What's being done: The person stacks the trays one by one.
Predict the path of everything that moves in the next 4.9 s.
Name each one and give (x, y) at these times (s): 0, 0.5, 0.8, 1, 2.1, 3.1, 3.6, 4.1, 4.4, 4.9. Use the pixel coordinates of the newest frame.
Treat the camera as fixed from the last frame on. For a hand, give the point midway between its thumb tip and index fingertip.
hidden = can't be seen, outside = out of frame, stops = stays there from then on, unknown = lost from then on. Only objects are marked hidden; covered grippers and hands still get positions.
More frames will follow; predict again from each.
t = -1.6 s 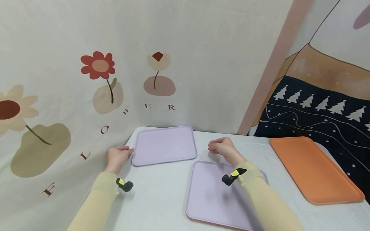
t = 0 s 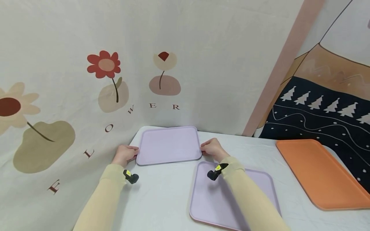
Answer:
lavender tray: (169, 144) (170, 145) (171, 144) (172, 144) (173, 139) (179, 136) (188, 135) (198, 136) (204, 137) (210, 138)
left hand: (133, 151) (133, 152) (134, 151) (134, 150) (133, 146) (137, 141) (144, 139) (154, 139) (159, 139) (165, 138)
right hand: (195, 149) (196, 150) (198, 149) (199, 148) (202, 144) (210, 140) (219, 141) (231, 144) (237, 145) (244, 148)

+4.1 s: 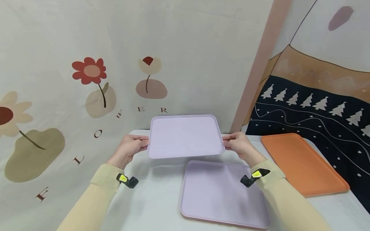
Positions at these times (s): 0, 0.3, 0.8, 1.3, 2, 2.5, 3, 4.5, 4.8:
lavender tray: (186, 136) (190, 136) (196, 137) (203, 138) (211, 143) (215, 146) (218, 150) (222, 159) (223, 163)
left hand: (143, 141) (148, 141) (153, 140) (159, 140) (166, 144) (170, 148) (172, 151) (176, 159) (176, 163)
right hand: (217, 141) (223, 142) (229, 145) (237, 148) (246, 155) (251, 160) (255, 165) (260, 176) (261, 179)

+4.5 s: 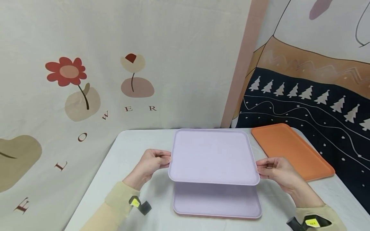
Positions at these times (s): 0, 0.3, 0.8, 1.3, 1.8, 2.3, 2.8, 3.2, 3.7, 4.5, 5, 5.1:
lavender tray: (213, 155) (214, 159) (214, 162) (215, 166) (215, 169) (215, 172) (216, 175) (216, 178) (216, 181) stops
left hand: (166, 159) (166, 162) (167, 166) (168, 169) (168, 172) (168, 175) (169, 178) (169, 181) (169, 184) (170, 185) stops
right hand: (251, 169) (252, 172) (252, 176) (253, 179) (253, 183) (254, 186) (254, 189) (254, 191) (254, 195) (254, 197) stops

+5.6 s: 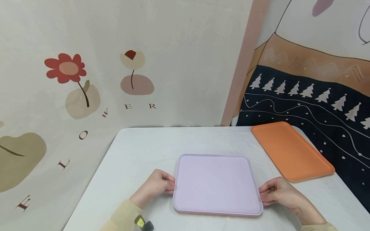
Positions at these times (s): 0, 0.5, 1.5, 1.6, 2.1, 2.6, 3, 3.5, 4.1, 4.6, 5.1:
left hand: (169, 186) (169, 186) (171, 176) (172, 173) (172, 159) (180, 149) (194, 145) (214, 144) (236, 143) (245, 144) (251, 148)
right hand: (255, 197) (255, 197) (264, 188) (266, 187) (279, 180) (289, 177) (296, 177) (303, 178) (314, 181) stops

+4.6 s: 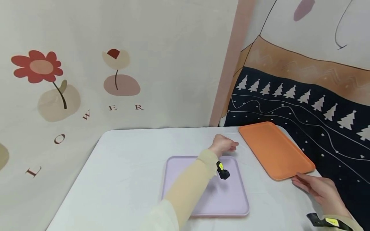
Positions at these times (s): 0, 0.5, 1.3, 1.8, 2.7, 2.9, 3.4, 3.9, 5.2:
orange tray: (275, 150) (275, 150) (275, 150) (274, 149) (276, 146) (275, 143) (274, 139) (265, 143) (240, 161)
left hand: (232, 144) (238, 148) (247, 151) (246, 152) (250, 149) (251, 149) (247, 148) (227, 138) (199, 143)
right hand: (297, 176) (297, 176) (295, 175) (293, 174) (295, 172) (295, 169) (295, 163) (291, 164) (275, 172)

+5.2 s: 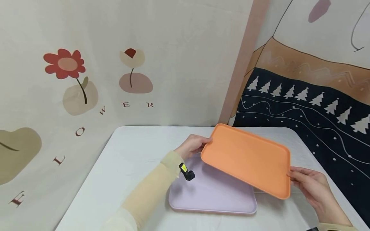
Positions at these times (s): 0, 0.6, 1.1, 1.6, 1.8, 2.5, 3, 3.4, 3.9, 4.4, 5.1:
orange tray: (249, 160) (242, 160) (234, 159) (226, 158) (224, 158) (220, 162) (217, 168) (215, 172) (214, 174) (213, 176) (212, 178)
left hand: (208, 141) (199, 145) (190, 149) (181, 153) (179, 154) (175, 159) (172, 165) (172, 168) (172, 172) (171, 173) (170, 175)
right hand: (284, 172) (278, 167) (270, 162) (261, 159) (259, 158) (254, 160) (251, 168) (250, 171) (248, 174) (247, 176) (246, 177)

